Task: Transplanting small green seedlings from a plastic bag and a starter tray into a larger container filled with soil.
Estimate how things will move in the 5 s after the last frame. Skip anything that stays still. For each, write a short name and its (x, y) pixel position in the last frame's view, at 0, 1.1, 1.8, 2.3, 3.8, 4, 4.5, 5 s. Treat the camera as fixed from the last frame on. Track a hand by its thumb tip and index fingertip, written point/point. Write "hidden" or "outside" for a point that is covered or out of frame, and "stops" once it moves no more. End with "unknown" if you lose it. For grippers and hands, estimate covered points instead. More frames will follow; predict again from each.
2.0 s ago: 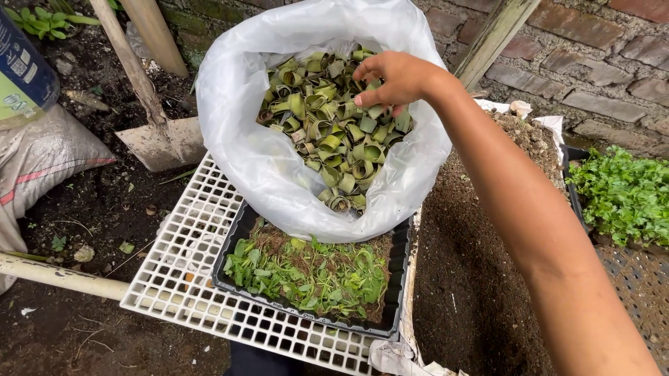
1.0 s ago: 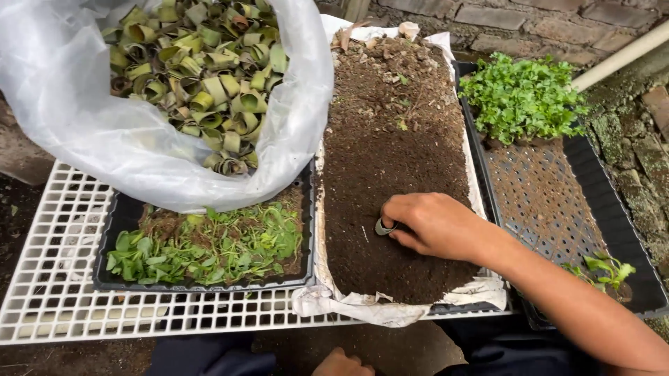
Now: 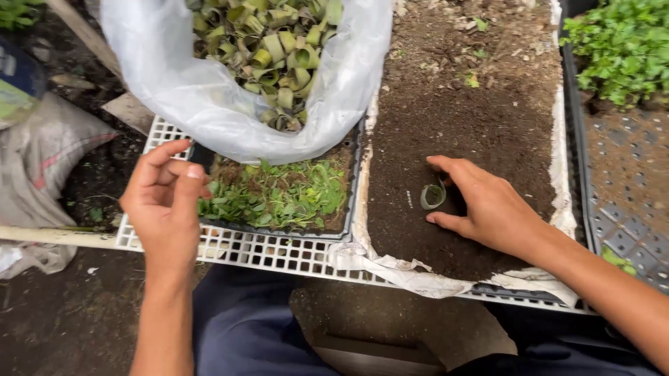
broad-leaved green seedling: hidden hidden hidden (201, 166) (384, 126) (381, 136) (387, 143) (384, 152)
left hand: (195, 163)/(187, 146) (126, 172)/(98, 154) (191, 181)/(191, 176) (187, 170)/(187, 161) (402, 145)/(398, 156) (393, 156)/(390, 166) (391, 165)/(391, 169) (390, 173)/(392, 178)
right hand: (431, 220)/(429, 162) (426, 211)/(417, 185) (432, 211)/(427, 167) (438, 200)/(438, 153) (461, 184)/(457, 159) (432, 210)/(425, 180) (415, 214)/(410, 189) (422, 220)/(433, 174)

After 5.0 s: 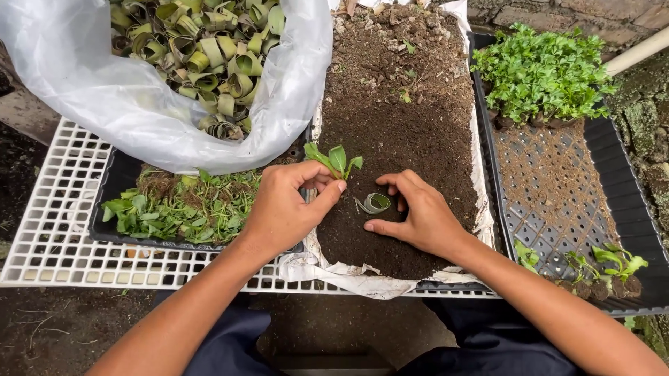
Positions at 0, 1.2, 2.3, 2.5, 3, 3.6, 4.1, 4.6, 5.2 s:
broad-leaved green seedling: (336, 162) (371, 173) (361, 168) (363, 168) (362, 167) (363, 169) (362, 170) (363, 173) (368, 176)
handful of dark soil: hidden hidden (406, 152) (414, 154) (413, 168) (421, 166) hidden hidden hidden
left hand: (342, 183)/(344, 187) (370, 191)/(370, 193) (369, 189)/(367, 189) (366, 192)/(364, 188) (364, 191)/(363, 187) (364, 190)/(362, 187) (364, 191)/(361, 189) (363, 189)/(363, 191) (366, 191)/(362, 197)
right hand: (372, 228)/(379, 184) (406, 210)/(393, 163) (421, 120)/(407, 125) (441, 117)/(423, 131) (455, 118)/(432, 146) (461, 117)/(435, 150) (418, 176)/(395, 170) (371, 228)/(369, 199) (377, 234)/(371, 204)

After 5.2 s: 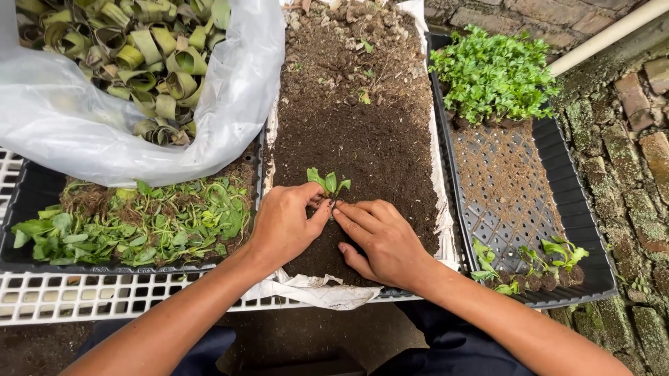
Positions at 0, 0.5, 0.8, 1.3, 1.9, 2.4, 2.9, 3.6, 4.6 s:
rolled leaf ring pot: (323, 216) (323, 216) (323, 216) (323, 216) (332, 226) (335, 224) (335, 225) (347, 218) (587, 215)
broad-leaved green seedling: (329, 184) (299, 163) (305, 167) (321, 171) (338, 186) (335, 184) (338, 189) (339, 188) (601, 193)
left hand: (327, 199)/(323, 206) (302, 184)/(301, 180) (306, 192)/(307, 189) (321, 193)/(322, 190) (334, 202)/(333, 207) (333, 201)/(332, 203) (334, 206)/(334, 208) (337, 207)/(337, 204) (569, 203)/(567, 203)
right hand: (340, 244)/(334, 213) (338, 245)/(335, 213) (347, 247)/(340, 245) (363, 199)/(353, 185) (343, 211)/(336, 204) (347, 210)/(339, 205) (340, 208)/(336, 207) (340, 218)/(336, 194) (416, 281)/(399, 262)

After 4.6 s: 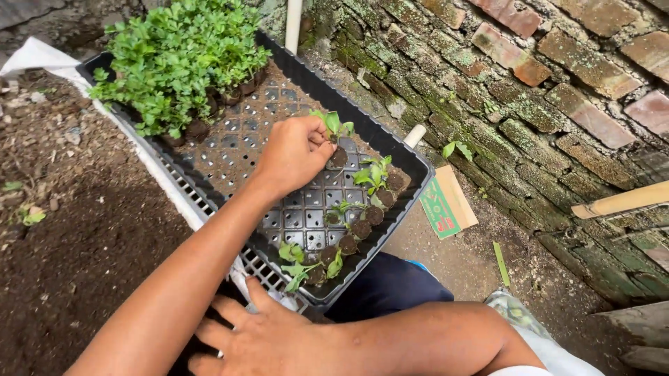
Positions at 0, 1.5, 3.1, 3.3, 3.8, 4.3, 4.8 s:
rolled leaf ring pot: (336, 159) (404, 188) stops
broad-leaved green seedling: (333, 125) (389, 153) stops
left hand: (328, 147)/(325, 151) (252, 188)/(268, 188) outside outside outside outside outside
right hand: outside/(203, 364) (221, 344)/(182, 330) unknown

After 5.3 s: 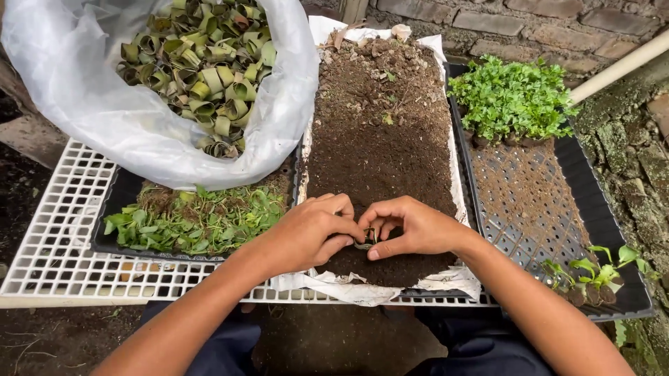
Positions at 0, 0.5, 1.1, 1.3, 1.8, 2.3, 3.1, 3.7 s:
rolled leaf ring pot: (365, 239) (356, 220) stops
small thin green seedling: hidden hidden hidden hidden hidden (124, 190) (352, 228) (337, 210)
left hand: (350, 239)/(357, 242) (202, 168)/(204, 153) (153, 213)/(137, 219) (144, 215)/(144, 224) (152, 206)/(147, 202) (117, 168)/(106, 154) (341, 219)/(335, 216) (354, 223)/(355, 209)
right hand: (367, 260)/(359, 234) (355, 237)/(357, 212) (381, 216)/(380, 192) (381, 218)/(377, 197) (383, 223)/(377, 204) (381, 222)/(375, 203) (370, 231)/(367, 224) (364, 241)/(356, 234)

